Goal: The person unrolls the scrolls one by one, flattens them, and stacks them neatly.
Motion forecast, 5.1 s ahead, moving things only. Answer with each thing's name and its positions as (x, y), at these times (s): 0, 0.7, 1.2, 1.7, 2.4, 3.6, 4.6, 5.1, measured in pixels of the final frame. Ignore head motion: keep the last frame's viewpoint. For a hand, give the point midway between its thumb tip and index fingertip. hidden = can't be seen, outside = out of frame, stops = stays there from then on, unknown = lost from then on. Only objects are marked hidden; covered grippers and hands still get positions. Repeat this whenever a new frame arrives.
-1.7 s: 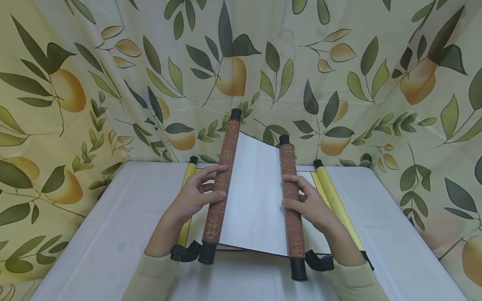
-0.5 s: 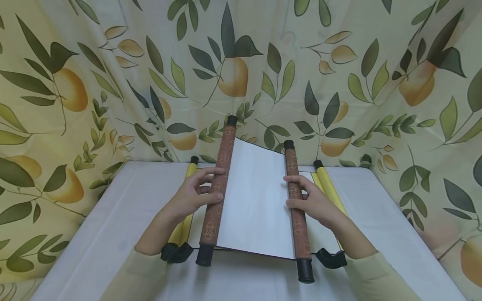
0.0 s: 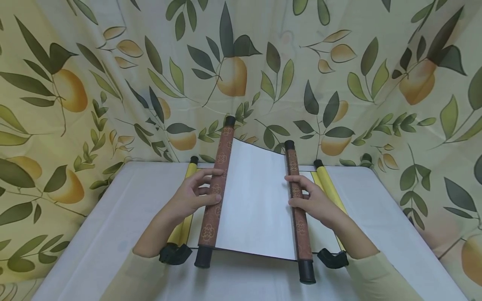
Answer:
left hand: (230, 185) (230, 185) (229, 186) (227, 185) (224, 185) (223, 186) (221, 185) (221, 189)

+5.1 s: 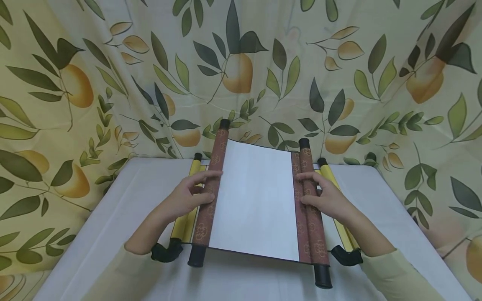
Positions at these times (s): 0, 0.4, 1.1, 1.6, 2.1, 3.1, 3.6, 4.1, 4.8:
brown-bordered white scroll: (258, 199) (255, 201) (252, 201) (252, 202) (251, 201) (252, 203) (251, 203) (249, 203) (246, 206)
left hand: (226, 186) (226, 192) (219, 192) (216, 193) (214, 193) (209, 193) (206, 194) (202, 192) (195, 193)
right hand: (307, 187) (307, 187) (308, 186) (310, 187) (313, 186) (317, 188) stops

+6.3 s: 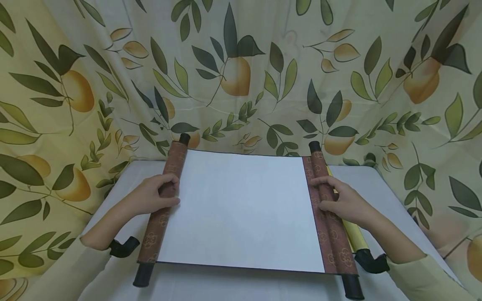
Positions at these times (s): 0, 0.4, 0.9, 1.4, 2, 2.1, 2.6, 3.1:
brown-bordered white scroll: (243, 209) (242, 211) (241, 210) (240, 214) (240, 220) (240, 221) (239, 215) (237, 205)
left hand: (186, 195) (181, 192) (177, 192) (173, 190) (166, 199) (165, 200) (169, 196) (174, 188)
right hand: (323, 193) (324, 194) (327, 194) (328, 196) (326, 204) (325, 204) (318, 199) (312, 190)

